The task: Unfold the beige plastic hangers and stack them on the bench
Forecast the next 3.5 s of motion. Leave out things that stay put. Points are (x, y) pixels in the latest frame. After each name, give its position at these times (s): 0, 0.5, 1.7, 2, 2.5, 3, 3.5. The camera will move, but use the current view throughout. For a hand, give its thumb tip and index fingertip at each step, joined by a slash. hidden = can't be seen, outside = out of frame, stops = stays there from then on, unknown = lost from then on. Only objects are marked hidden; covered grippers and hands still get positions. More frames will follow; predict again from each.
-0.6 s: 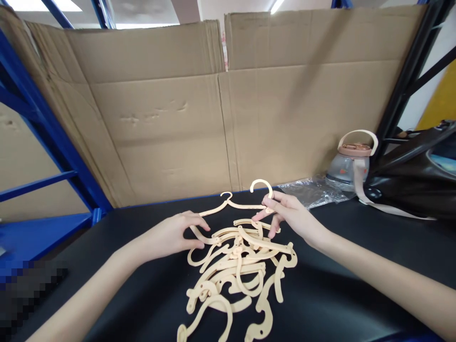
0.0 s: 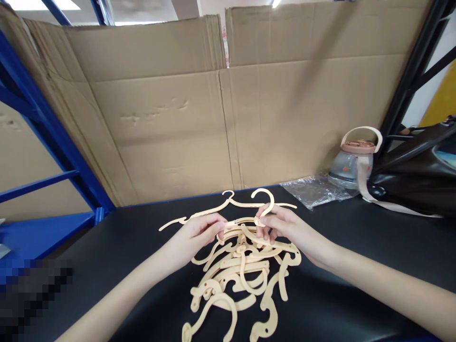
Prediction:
beige plastic hanger hook: (269, 202) (272, 204) (265, 248) (265, 256) (273, 255) (268, 255) (268, 235)
beige plastic hanger arm: (219, 228) (204, 230) (211, 244) stops
left hand: (226, 222)/(223, 237) (229, 237)/(226, 243) (236, 247)/(237, 248) (236, 246)/(239, 244) (235, 245)/(238, 243) (237, 247)/(241, 249) (236, 244)/(240, 248)
right hand: (258, 218)/(261, 220) (256, 216)/(256, 220) (258, 241)/(255, 243) (256, 241)/(252, 245) (258, 236)/(254, 241) (256, 243)/(252, 247) (255, 242)/(254, 243)

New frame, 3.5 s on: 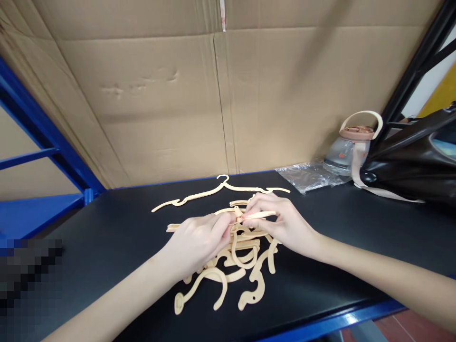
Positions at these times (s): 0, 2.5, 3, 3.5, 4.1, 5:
beige plastic hanger hook: (259, 215) (271, 195) (271, 195) (271, 190) (258, 198) (224, 180)
beige plastic hanger arm: (201, 224) (215, 205) (213, 206) (217, 201) (210, 214) (193, 219)
beige plastic hanger arm: (264, 224) (264, 224) (264, 224) (264, 224) (264, 224) (252, 202)
right hand: (246, 222)/(245, 223) (247, 211)/(246, 211) (246, 212)/(245, 213) (250, 201)/(257, 218) (248, 219)/(239, 212) (252, 207)/(243, 204)

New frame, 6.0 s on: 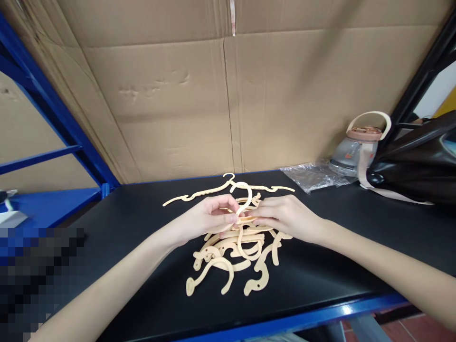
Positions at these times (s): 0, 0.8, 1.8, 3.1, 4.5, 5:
beige plastic hanger hook: (247, 198) (246, 204) (252, 166) (249, 140) (328, 152) (321, 167)
beige plastic hanger arm: (223, 226) (223, 227) (228, 199) (226, 178) (294, 188) (285, 193)
beige plastic hanger arm: (259, 219) (258, 220) (265, 193) (271, 170) (375, 190) (350, 213)
left hand: (242, 218)/(238, 218) (245, 221)/(236, 221) (234, 203)/(232, 209) (219, 186)/(219, 193) (245, 224)/(257, 209) (235, 210)/(242, 207)
right hand: (254, 222)/(242, 218) (254, 225)/(246, 224) (260, 193)/(256, 185) (275, 175)/(282, 162) (268, 181)/(266, 191) (259, 190)/(258, 192)

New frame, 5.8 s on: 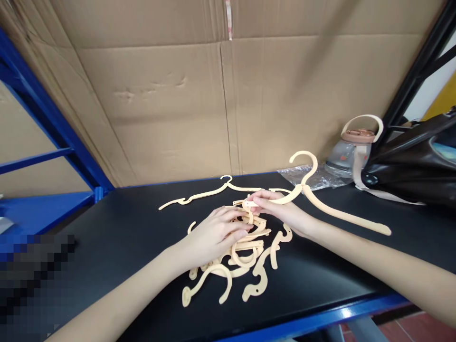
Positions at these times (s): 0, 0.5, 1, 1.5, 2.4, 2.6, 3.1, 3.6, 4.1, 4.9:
beige plastic hanger hook: (311, 170) (322, 168) (323, 166) (322, 167) (334, 170) (347, 176) (341, 180) (348, 173) (339, 174) (329, 163)
beige plastic hanger arm: (278, 200) (285, 192) (287, 188) (287, 192) (290, 207) (291, 215) (286, 221) (289, 206) (279, 206) (279, 206)
beige plastic hanger arm: (343, 216) (346, 215) (349, 209) (352, 211) (366, 226) (365, 236) (361, 237) (357, 232) (338, 207) (329, 192)
beige notched hanger end piece: (247, 215) (249, 218) (252, 216) (244, 204) (240, 200) (238, 200) (230, 211) (214, 194) (220, 199) (225, 206)
left hand: (247, 234)/(255, 230) (248, 235)/(259, 229) (249, 234)/(258, 231) (240, 221)/(250, 210) (249, 222)/(253, 209) (248, 223)/(247, 206) (254, 228)/(257, 235) (225, 196)/(222, 206) (240, 208)/(239, 201) (244, 219)/(245, 233)
right hand: (253, 197)/(247, 202) (261, 187)/(255, 190) (265, 182)/(258, 186) (263, 187)/(254, 191) (258, 206)/(249, 207) (254, 217)/(247, 214) (249, 226)/(242, 223) (253, 208)/(250, 201) (251, 217)/(248, 208) (258, 225)/(249, 214)

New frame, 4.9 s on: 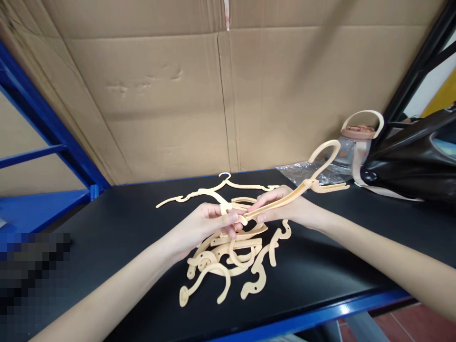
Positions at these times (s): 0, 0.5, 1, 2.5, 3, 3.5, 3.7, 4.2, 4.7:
beige plastic hanger hook: (330, 159) (318, 160) (314, 157) (336, 177) (329, 171) (306, 171) (315, 171) (317, 160) (319, 170)
beige plastic hanger arm: (278, 203) (275, 206) (277, 203) (279, 204) (276, 205) (270, 214) (271, 214) (273, 206) (275, 216)
beige plastic hanger arm: (330, 188) (324, 188) (332, 193) (330, 191) (328, 191) (315, 182) (316, 183) (323, 180) (317, 178)
beige notched hanger end piece: (223, 203) (220, 208) (217, 203) (216, 208) (215, 208) (219, 219) (222, 224) (219, 211) (222, 220)
left hand: (242, 216)/(243, 231) (243, 219)/(243, 231) (239, 212)/(241, 214) (242, 220)/(244, 220) (241, 219)/(244, 215) (240, 239)/(243, 231) (244, 245)/(243, 242) (240, 230)/(242, 221) (240, 245)/(246, 241)
right hand: (256, 223)/(247, 212) (254, 227)/(245, 217) (252, 218)/(248, 212) (253, 219)/(246, 212) (253, 223)/(246, 214) (253, 238)/(246, 227) (254, 238)/(246, 228) (254, 227)/(250, 217) (261, 246)/(249, 235)

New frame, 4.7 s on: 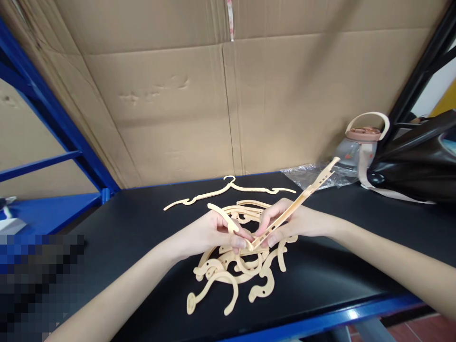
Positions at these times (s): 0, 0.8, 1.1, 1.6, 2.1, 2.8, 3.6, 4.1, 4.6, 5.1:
beige plastic hanger hook: (324, 173) (304, 168) (296, 168) (296, 166) (292, 164) (340, 178) (358, 195) (356, 211) (362, 205) (360, 208)
beige plastic hanger arm: (281, 219) (278, 218) (277, 219) (276, 212) (274, 211) (283, 203) (284, 210) stops
beige plastic hanger arm: (323, 181) (316, 176) (311, 176) (313, 174) (311, 174) (342, 193) (352, 220) (355, 221) stops
beige notched hanger end piece: (229, 222) (234, 223) (235, 222) (236, 218) (236, 219) (216, 206) (216, 227) (223, 238) (219, 238) (216, 233)
left hand: (248, 247)/(253, 243) (255, 244)/(257, 248) (255, 246)/(255, 252) (254, 236)/(253, 243) (252, 232)/(252, 241) (244, 210)/(244, 214) (240, 217)/(244, 213) (240, 219)/(248, 216) (237, 219)/(245, 214) (236, 214)/(241, 213)
right hand: (268, 247)/(256, 237) (268, 245)/(259, 238) (269, 245)/(258, 240) (266, 238)/(257, 233) (263, 232)/(256, 228) (257, 217)/(254, 210) stops

